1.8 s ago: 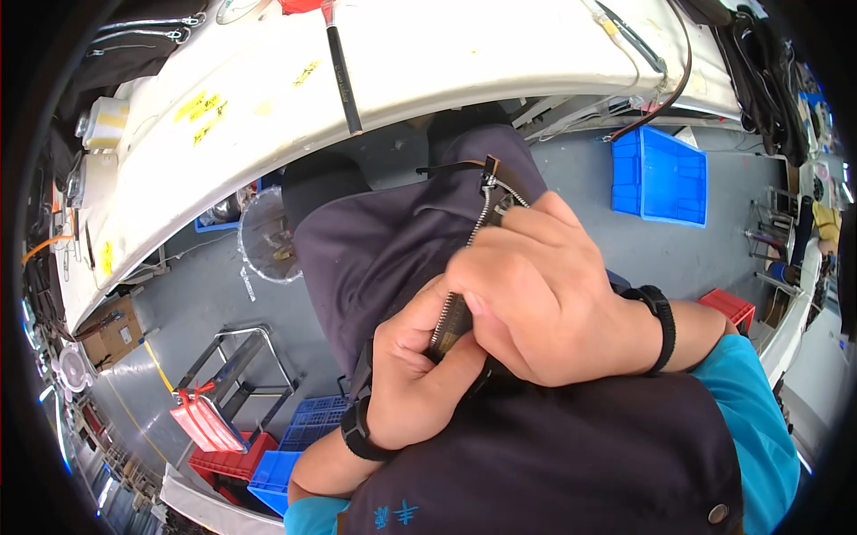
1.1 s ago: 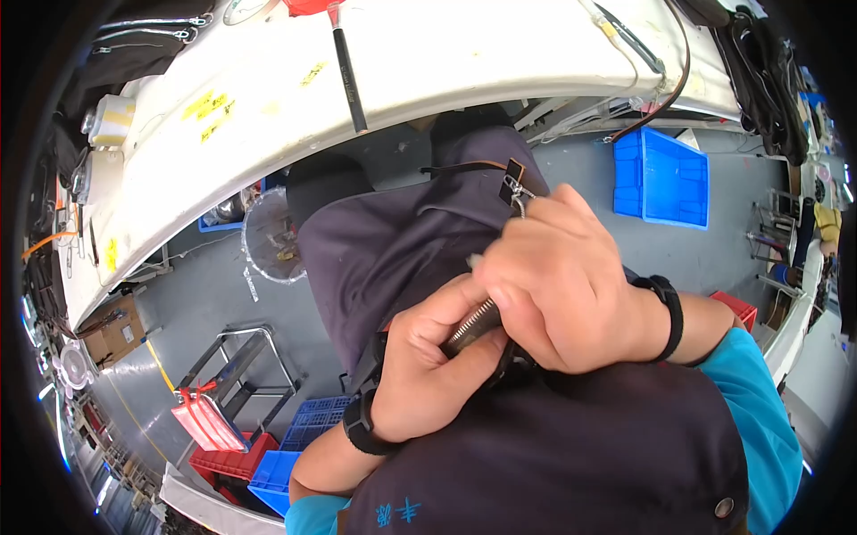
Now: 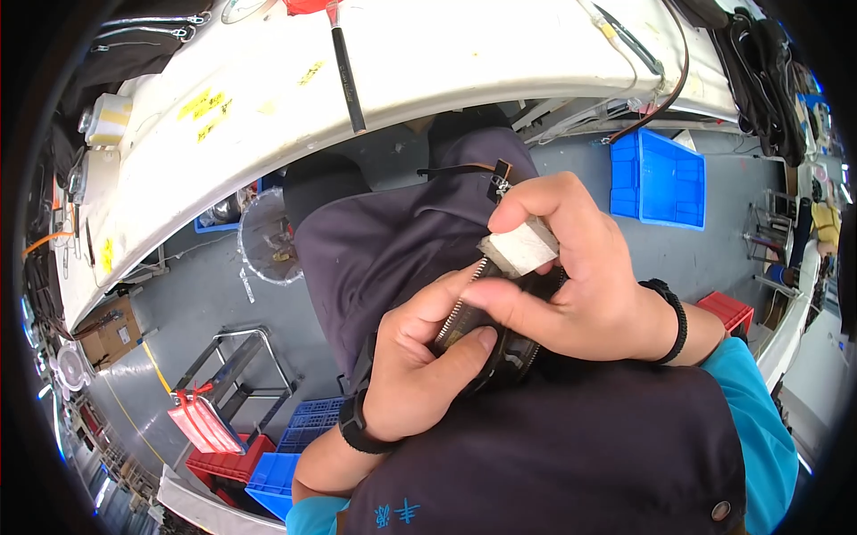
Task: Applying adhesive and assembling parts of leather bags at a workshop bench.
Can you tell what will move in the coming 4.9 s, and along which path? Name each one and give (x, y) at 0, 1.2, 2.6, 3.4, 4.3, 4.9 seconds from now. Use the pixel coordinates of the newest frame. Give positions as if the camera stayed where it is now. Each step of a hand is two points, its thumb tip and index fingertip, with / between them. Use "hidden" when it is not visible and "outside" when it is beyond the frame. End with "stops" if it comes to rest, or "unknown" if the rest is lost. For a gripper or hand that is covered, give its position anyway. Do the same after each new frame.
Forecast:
dark olive zip bag with plaid lining and strap: (493, 321) (507, 301) (497, 323) (524, 306) (520, 302) (502, 318)
small white eraser block: (520, 249) (501, 319) hidden (582, 270) (530, 17) (524, 10)
left hand: (487, 335)/(490, 263) (504, 343)/(520, 301) (507, 347)/(518, 305) (508, 354)/(522, 309) (479, 332)/(512, 309) (439, 322)/(502, 298)
right hand: (491, 282)/(504, 221) (543, 313)/(532, 306) (560, 327)/(555, 312) (566, 301)/(562, 270) (543, 11)/outside (517, 337)/(497, 282)

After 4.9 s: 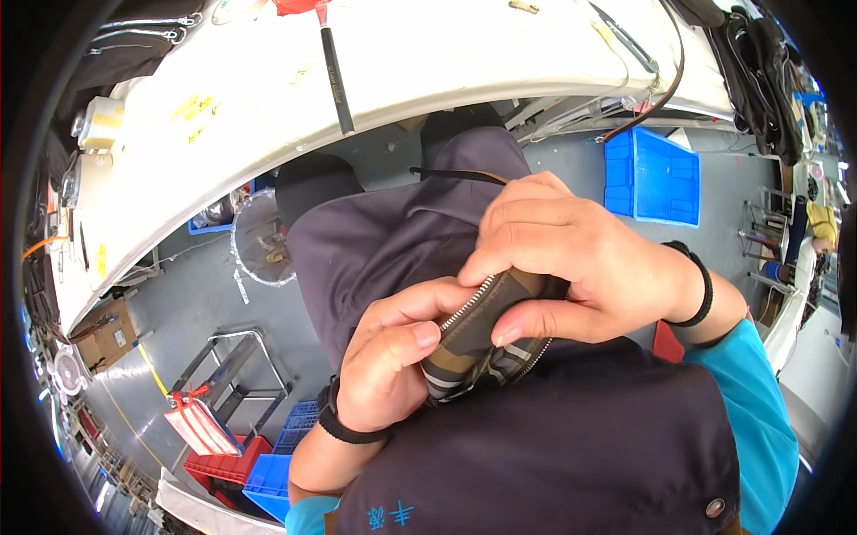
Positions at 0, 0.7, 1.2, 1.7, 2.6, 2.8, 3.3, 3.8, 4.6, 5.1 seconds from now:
dark olive zip bag with plaid lining and strap: (493, 321) (416, 342) (371, 356) (275, 401) (269, 421) (273, 417) (343, 445) (340, 446) (321, 410) (276, 383)
left hand: (428, 325)/(493, 301) (420, 424)/(426, 447) (307, 400)/(299, 434) (238, 435)/(215, 475) (246, 461)/(224, 497) (242, 456)/(219, 493) (264, 474)/(276, 444) (241, 469)/(280, 450) (228, 419)/(233, 389) (312, 424)/(333, 368)
right hand: (508, 341)/(488, 284) (523, 380)/(528, 406) (524, 365)/(516, 383) (473, 320)/(464, 359) (444, 310)/(427, 345) (437, 323)/(429, 363) (422, 386)/(435, 375) (421, 346)/(461, 342) (423, 365)/(402, 325) (319, 435)/(298, 401)

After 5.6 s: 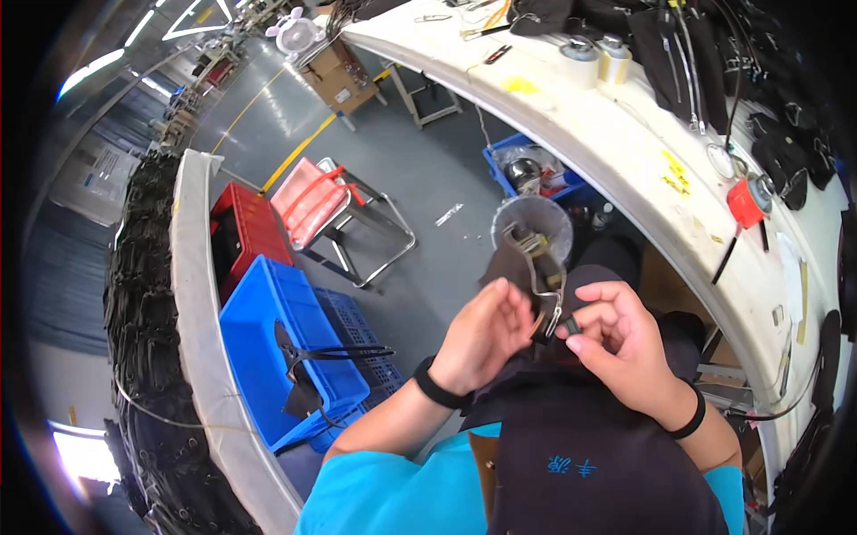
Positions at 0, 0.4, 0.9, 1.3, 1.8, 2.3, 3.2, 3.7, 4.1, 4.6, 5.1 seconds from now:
dark olive zip bag with plaid lining and strap: (538, 278) (420, 304) hidden hidden hidden hidden hidden hidden hidden hidden hidden
dark olive zip bag with leather strap: (666, 64) (666, 64) (666, 64) (666, 64) (666, 64) (666, 64) hidden (754, 165) (642, 390) (620, 400) (607, 383)
yellow tape label: outside outside outside outside outside outside hidden hidden (702, 343) (636, 338) (601, 330)
left hand: (494, 281)/(521, 299) (396, 263)/(403, 260) (298, 322)/(301, 328) (372, 294)/(382, 288) (494, 235)/(493, 225) (509, 247)/(513, 242) (513, 243)/(517, 238) (530, 231)/(536, 226) (513, 270)/(525, 212) (603, 324)/(601, 307) (582, 323)/(583, 333)
right hand: (573, 340)/(583, 298) (557, 371)/(554, 340) (549, 367)/(548, 344) (641, 326)/(639, 307) (714, 77)/(709, 83) (654, 24)/(681, 23) unknown

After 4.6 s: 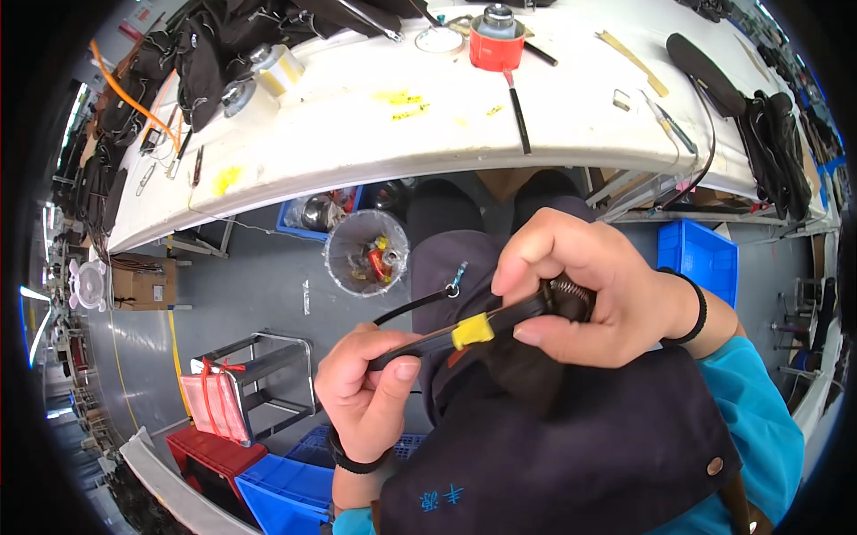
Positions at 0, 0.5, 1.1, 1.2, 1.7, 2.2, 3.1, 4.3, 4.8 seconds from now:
dark olive zip bag with leather strap: (536, 354) (516, 335) (518, 289) (516, 292) (511, 277) (502, 273) (500, 271) (502, 274) (494, 287)
yellow tape label: (471, 332) (447, 332) (440, 351) (442, 350) (448, 340) (459, 330) (466, 333) (464, 347) (471, 369)
left hand: (421, 366)/(409, 344) (420, 356)/(436, 352) (426, 335)/(455, 337) (427, 335)/(455, 336) (420, 322)/(458, 331) (415, 306)/(462, 336) (463, 342)/(438, 322) (462, 355)/(441, 332) (430, 367)/(441, 359)
right hand: (524, 331)/(510, 290) (493, 291)/(455, 249) (479, 299)/(433, 267) (479, 299)/(432, 270) (472, 305)/(446, 289) (448, 309)/(462, 303) (451, 300)/(468, 308) (458, 319)/(473, 313) (477, 350)/(465, 341)

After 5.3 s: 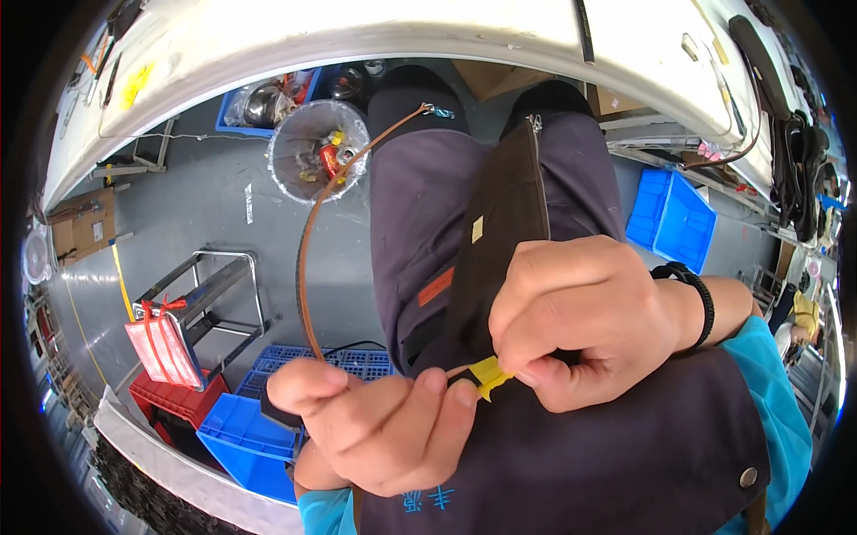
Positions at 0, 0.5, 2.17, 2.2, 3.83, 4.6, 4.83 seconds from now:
dark olive zip bag with leather strap: (498, 234) (515, 220) (501, 211) (500, 212) (497, 247) (450, 186) (444, 190)
yellow tape label: (489, 374) (498, 357) (468, 358) (470, 358) (382, 285) (543, 446) (545, 441)
left hand: (455, 396)/(462, 401) (496, 371)/(481, 357) (472, 334)/(454, 355) (471, 332)/(454, 355) (339, 258)/(373, 277) (535, 472)/(518, 445) (536, 466)/(520, 443)
right hand: (523, 356)/(522, 367) (513, 350)/(533, 331) (499, 356)/(513, 343) (500, 355)/(516, 344) (534, 333)/(500, 271) (524, 275)/(533, 266) (516, 271)/(539, 267)

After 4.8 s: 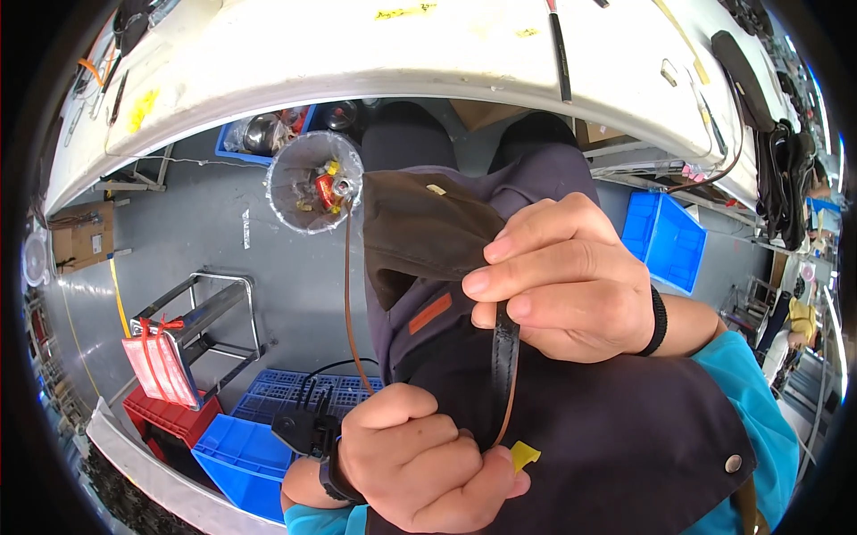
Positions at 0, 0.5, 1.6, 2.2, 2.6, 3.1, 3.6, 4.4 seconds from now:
dark olive zip bag with leather strap: (428, 234) (446, 238) (447, 192) (405, 206) (403, 185) (411, 190) (410, 187) (429, 181)
yellow tape label: (524, 455) (327, 247) hidden hidden hidden hidden hidden hidden
black-handled brush: (558, 51) (558, 51) (558, 51) (558, 51) (558, 51) (614, 1) outside (719, 72)
left hand: (518, 479)/(499, 456) (306, 248)/(307, 248) (336, 257)/(396, 248) (526, 332)/(541, 309) (490, 332)/(518, 266) (461, 318)/(487, 267) (453, 318)/(481, 274) (484, 315)/(511, 293)
right hand: (491, 305)/(509, 301) (517, 312)/(529, 313) (516, 268)/(525, 273) (485, 272)/(505, 223) (599, 104)/(578, 65) outside outside (689, 62)/(688, 67)

